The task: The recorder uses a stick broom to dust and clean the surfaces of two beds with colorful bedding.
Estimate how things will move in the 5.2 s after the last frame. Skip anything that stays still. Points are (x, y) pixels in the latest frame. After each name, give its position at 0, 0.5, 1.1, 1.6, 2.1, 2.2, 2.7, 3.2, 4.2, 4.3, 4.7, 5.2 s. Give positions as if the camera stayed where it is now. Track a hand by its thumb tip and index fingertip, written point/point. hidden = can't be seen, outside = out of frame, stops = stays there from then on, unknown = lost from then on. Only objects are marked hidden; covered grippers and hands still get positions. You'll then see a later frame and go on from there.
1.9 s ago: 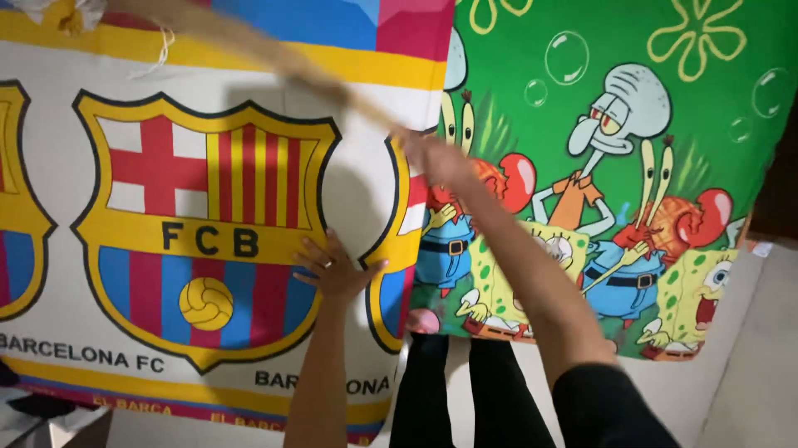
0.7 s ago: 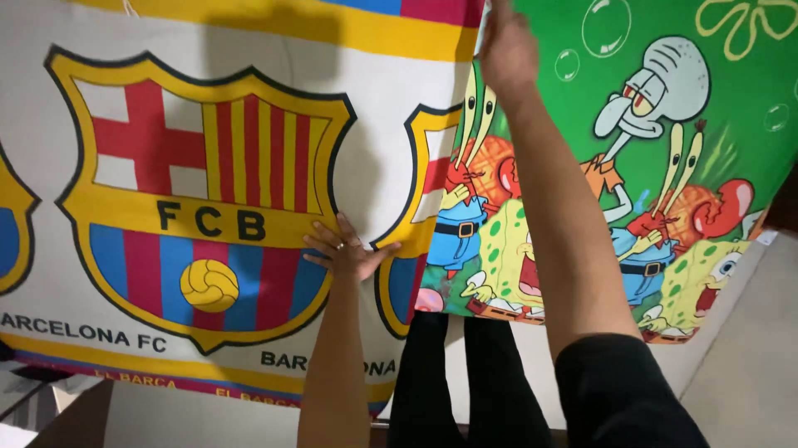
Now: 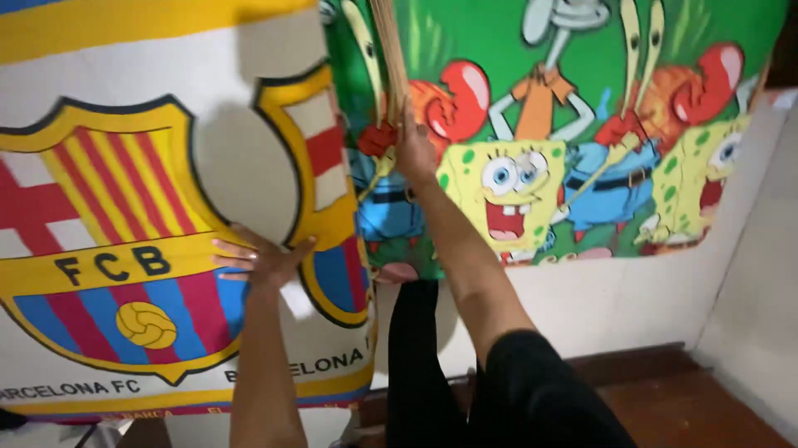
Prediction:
tan stick broom: (387, 35) (700, 17) (668, 42) (708, 43) (761, 78) (719, 78) (514, 99) (672, 129) (500, 179) (508, 182) (591, 199) (671, 172)
left hand: (312, 236)/(234, 229) (345, 255)/(278, 256) (388, 242)/(324, 250) (560, 177)/(560, 171) (628, 159)/(600, 160) (639, 157)/(606, 156) (526, 198)/(518, 200) (610, 224)/(596, 221) (528, 234)/(509, 220) (525, 231)/(506, 212) (576, 257)/(562, 237) (639, 234)/(641, 214)
right hand: (405, 131)/(414, 107) (618, 122)/(650, 98) (616, 122)/(634, 98) (665, 140)/(665, 134) (703, 140)/(726, 128) (677, 154)/(701, 135) (539, 232)/(549, 197) (600, 247)/(625, 233) (519, 268)/(530, 240) (507, 260)/(521, 234) (555, 281)/(574, 258) (629, 252)/(621, 241)

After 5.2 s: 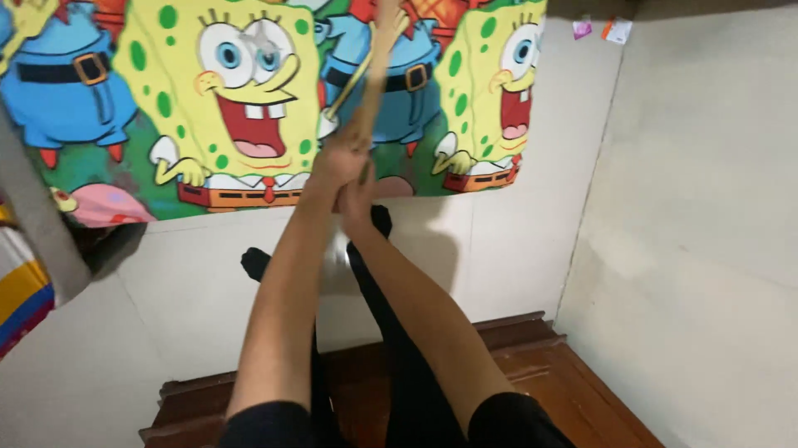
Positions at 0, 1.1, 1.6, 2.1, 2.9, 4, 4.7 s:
tan stick broom: (380, 52) (416, 129) (329, 145) (517, 231) (181, 222) (410, 136) (410, 139)
left hand: (368, 142)/(360, 112) (425, 249)/(409, 229) (375, 268)/(347, 253) (420, 296)/(432, 266) (302, 291)/(272, 288) (506, 223)/(479, 219) (486, 224)/(464, 219)
right hand: (347, 160)/(353, 153) (407, 244)/(415, 227) (355, 297)/(363, 283) (386, 290)/(403, 278) (312, 324)/(316, 303) (517, 249)/(516, 233) (489, 263)/(490, 249)

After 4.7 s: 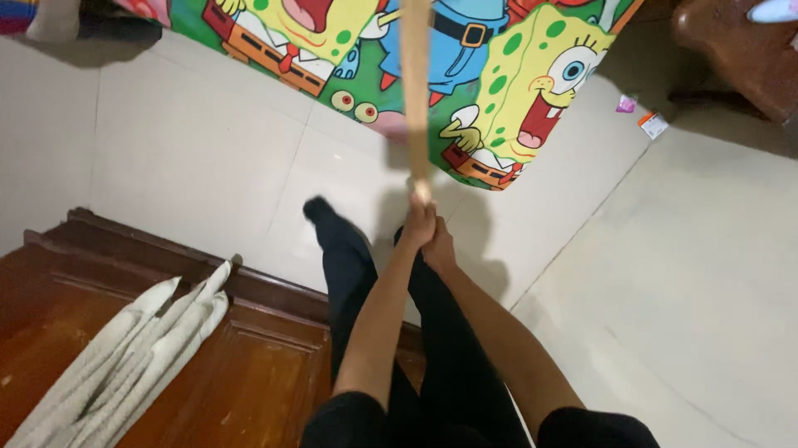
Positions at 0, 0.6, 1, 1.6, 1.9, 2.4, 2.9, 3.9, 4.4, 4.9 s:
tan stick broom: (415, 87) (290, 161) (342, 154) (369, 101) (263, 166) (233, 96) (209, 155) outside outside outside
left hand: (437, 201)/(422, 189) (393, 235)/(404, 251) (412, 254)/(411, 254) (398, 200)/(383, 183) (357, 192)/(349, 193) (305, 174)/(286, 168) (291, 207)/(275, 210) (304, 113)/(283, 105) outside outside
right hand: (419, 228)/(428, 220) (396, 267)/(400, 251) (407, 283)/(413, 274) (389, 227)/(400, 219) (361, 211)/(365, 201) (305, 201)/(314, 185) (298, 242)/(304, 230) (299, 152)/(309, 143) outside outside/(345, 5)

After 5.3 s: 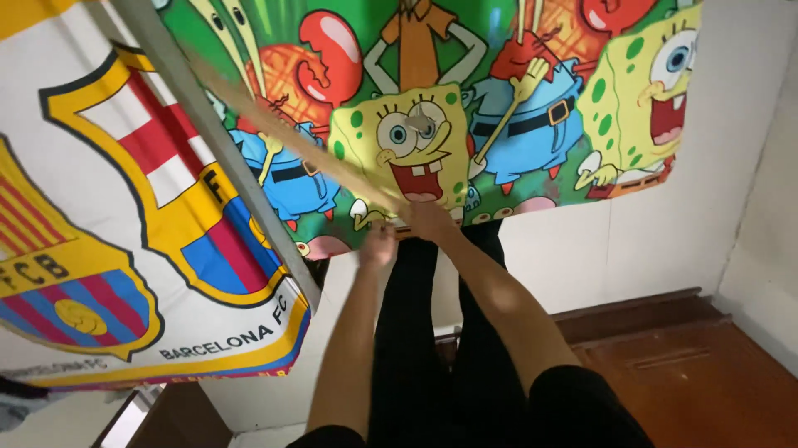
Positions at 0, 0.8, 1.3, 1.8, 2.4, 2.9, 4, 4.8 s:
tan stick broom: (309, 149) (515, 36) (551, 16) (534, 13) outside outside outside outside
left hand: (390, 221)/(387, 221) (411, 215)/(407, 213) (452, 207)/(442, 201) (460, 205)/(451, 201) (460, 161)/(457, 162) (437, 155)/(438, 154) (426, 168)/(409, 157) (424, 168)/(414, 161)
right hand: (401, 207)/(415, 208) (513, 111)/(508, 141) (534, 117)/(534, 127) (522, 141)/(526, 154) (545, 138)/(543, 156) (515, 132)/(525, 107) (407, 2)/outside outside

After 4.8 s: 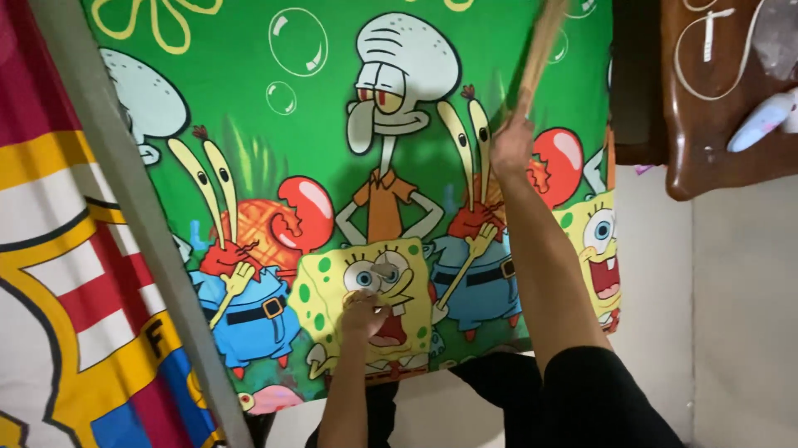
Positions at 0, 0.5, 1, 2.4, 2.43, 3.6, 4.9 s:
tan stick broom: (540, 52) (546, 55) (586, 87) (539, 270) (539, 273) outside (659, 356)
left hand: (388, 309)/(379, 299) (390, 312)/(378, 306) (417, 310)/(396, 301) (543, 364)/(540, 375) (543, 369)/(539, 380) outside/(362, 441) outside
right hand: (505, 116)/(516, 104) (520, 131)/(540, 107) (549, 182)/(571, 158) (583, 421)/(590, 377) (578, 421)/(583, 379) outside outside/(763, 421)

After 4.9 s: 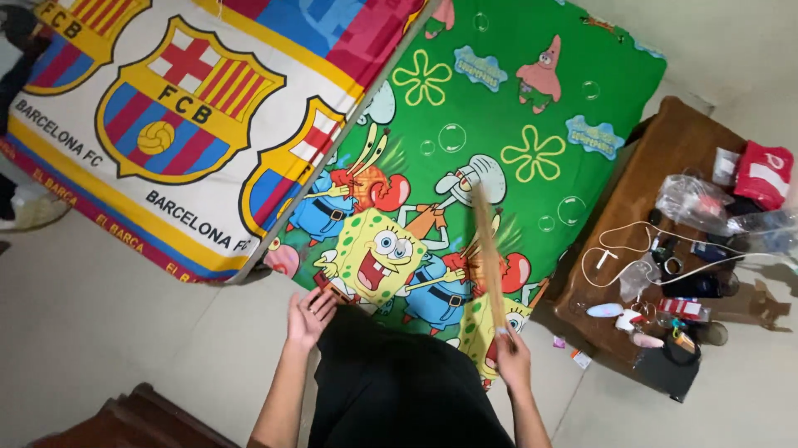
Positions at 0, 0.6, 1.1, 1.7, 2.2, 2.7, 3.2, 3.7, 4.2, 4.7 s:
tan stick broom: (491, 268) (354, 192) (286, 148) (230, 169) (302, 148) (331, 161) (384, 185) (450, 225) (472, 209) (489, 198)
left hand: (300, 291)/(322, 289) (360, 244)/(390, 247) (313, 225)/(309, 220) (227, 220)/(219, 217) (266, 204)/(275, 212) (314, 222)/(326, 223) (357, 257)/(363, 256) (420, 283)/(421, 281) (429, 249)/(417, 241) (462, 194)/(454, 175)
right hand: (498, 336)/(506, 322) (395, 285)/(399, 261) (306, 263)/(317, 237) (289, 239)/(294, 234) (281, 232)/(286, 227) (305, 233)/(304, 235) (363, 271)/(357, 260) (413, 307)/(436, 290) (464, 289)/(467, 286) (499, 252)/(503, 252)

